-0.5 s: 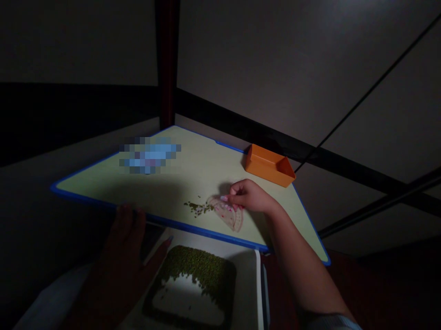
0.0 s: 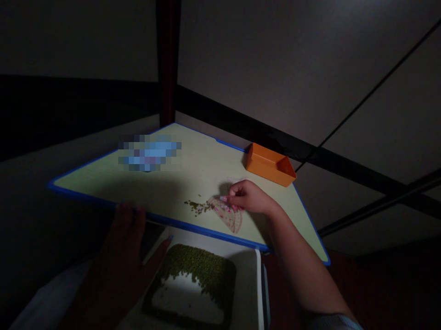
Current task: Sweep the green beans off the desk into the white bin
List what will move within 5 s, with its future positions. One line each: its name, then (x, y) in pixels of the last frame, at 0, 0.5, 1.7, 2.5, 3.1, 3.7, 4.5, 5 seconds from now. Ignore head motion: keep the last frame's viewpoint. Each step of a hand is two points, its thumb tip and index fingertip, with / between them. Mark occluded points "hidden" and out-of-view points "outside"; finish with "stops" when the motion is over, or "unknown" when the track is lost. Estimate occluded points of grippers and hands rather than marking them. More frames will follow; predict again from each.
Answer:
pink transparent protractor: (228, 214) (227, 215) (234, 209) (234, 217) (230, 215) (226, 215) (219, 222) (219, 220)
right hand: (223, 202)/(233, 207) (223, 201)/(234, 207) (230, 198)/(239, 203) (230, 208)/(240, 210) (226, 206)/(236, 208) (220, 207)/(233, 206) (213, 212)/(228, 211) (215, 211)/(230, 211)

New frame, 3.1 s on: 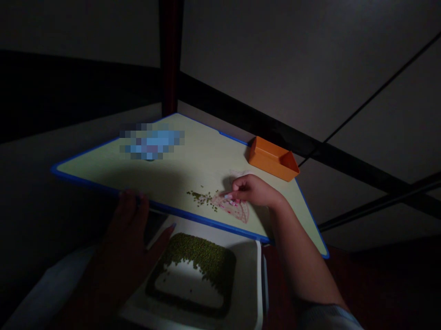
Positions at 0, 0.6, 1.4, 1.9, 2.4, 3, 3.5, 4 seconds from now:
pink transparent protractor: (232, 206) (228, 207) (221, 213) (221, 211) (235, 193) (231, 201) (238, 209) (237, 210)
right hand: (228, 198)/(238, 199) (222, 198)/(235, 198) (215, 203)/(230, 202) (217, 202)/(232, 203) (232, 181)/(241, 187) (228, 193)/(241, 195) (235, 200)/(245, 202) (233, 202)/(246, 203)

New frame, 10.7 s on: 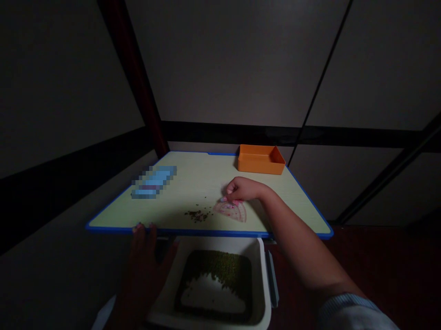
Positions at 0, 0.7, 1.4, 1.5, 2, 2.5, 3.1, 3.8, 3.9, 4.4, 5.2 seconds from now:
pink transparent protractor: (232, 210) (231, 212) (229, 213) (228, 218) (231, 209) (228, 208) (231, 196) (213, 220) (211, 220) (219, 213) (216, 219)
right hand: (224, 201)/(234, 205) (224, 204)/(234, 207) (221, 204)/(231, 207) (218, 209)/(230, 211) (224, 199)/(234, 203) (222, 201)/(232, 203) (227, 187)/(236, 191) (206, 210)/(218, 214) (205, 211)/(216, 214) (214, 204)/(225, 206) (211, 211)/(222, 213)

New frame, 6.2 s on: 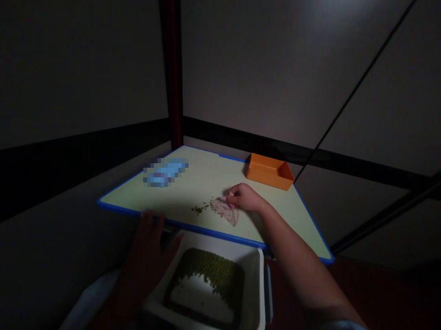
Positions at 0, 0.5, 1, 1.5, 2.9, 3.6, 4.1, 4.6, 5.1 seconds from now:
pink transparent protractor: (226, 211) (238, 210) (238, 208) (228, 203) (238, 213) (247, 217) (244, 204) (249, 209) (240, 214)
right hand: (223, 199)/(232, 206) (236, 197)/(242, 201) (235, 197)/(242, 202) (227, 192)/(234, 198) (233, 203)/(242, 208) (244, 211)/(252, 211) (244, 194)/(252, 198) (243, 199)/(252, 203) (236, 206)/(245, 208)

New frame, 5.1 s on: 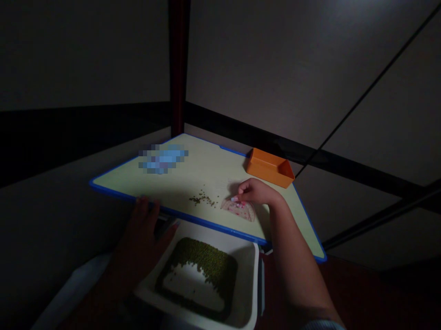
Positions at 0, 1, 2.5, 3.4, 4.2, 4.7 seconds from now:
pink transparent protractor: (238, 208) (237, 211) (234, 217) (235, 214) (231, 214) (236, 203)
right hand: (234, 200)/(243, 202) (232, 202)/(243, 203) (227, 209)/(238, 211) (231, 207)/(241, 210) (227, 205)/(237, 208) (232, 194)/(241, 199)

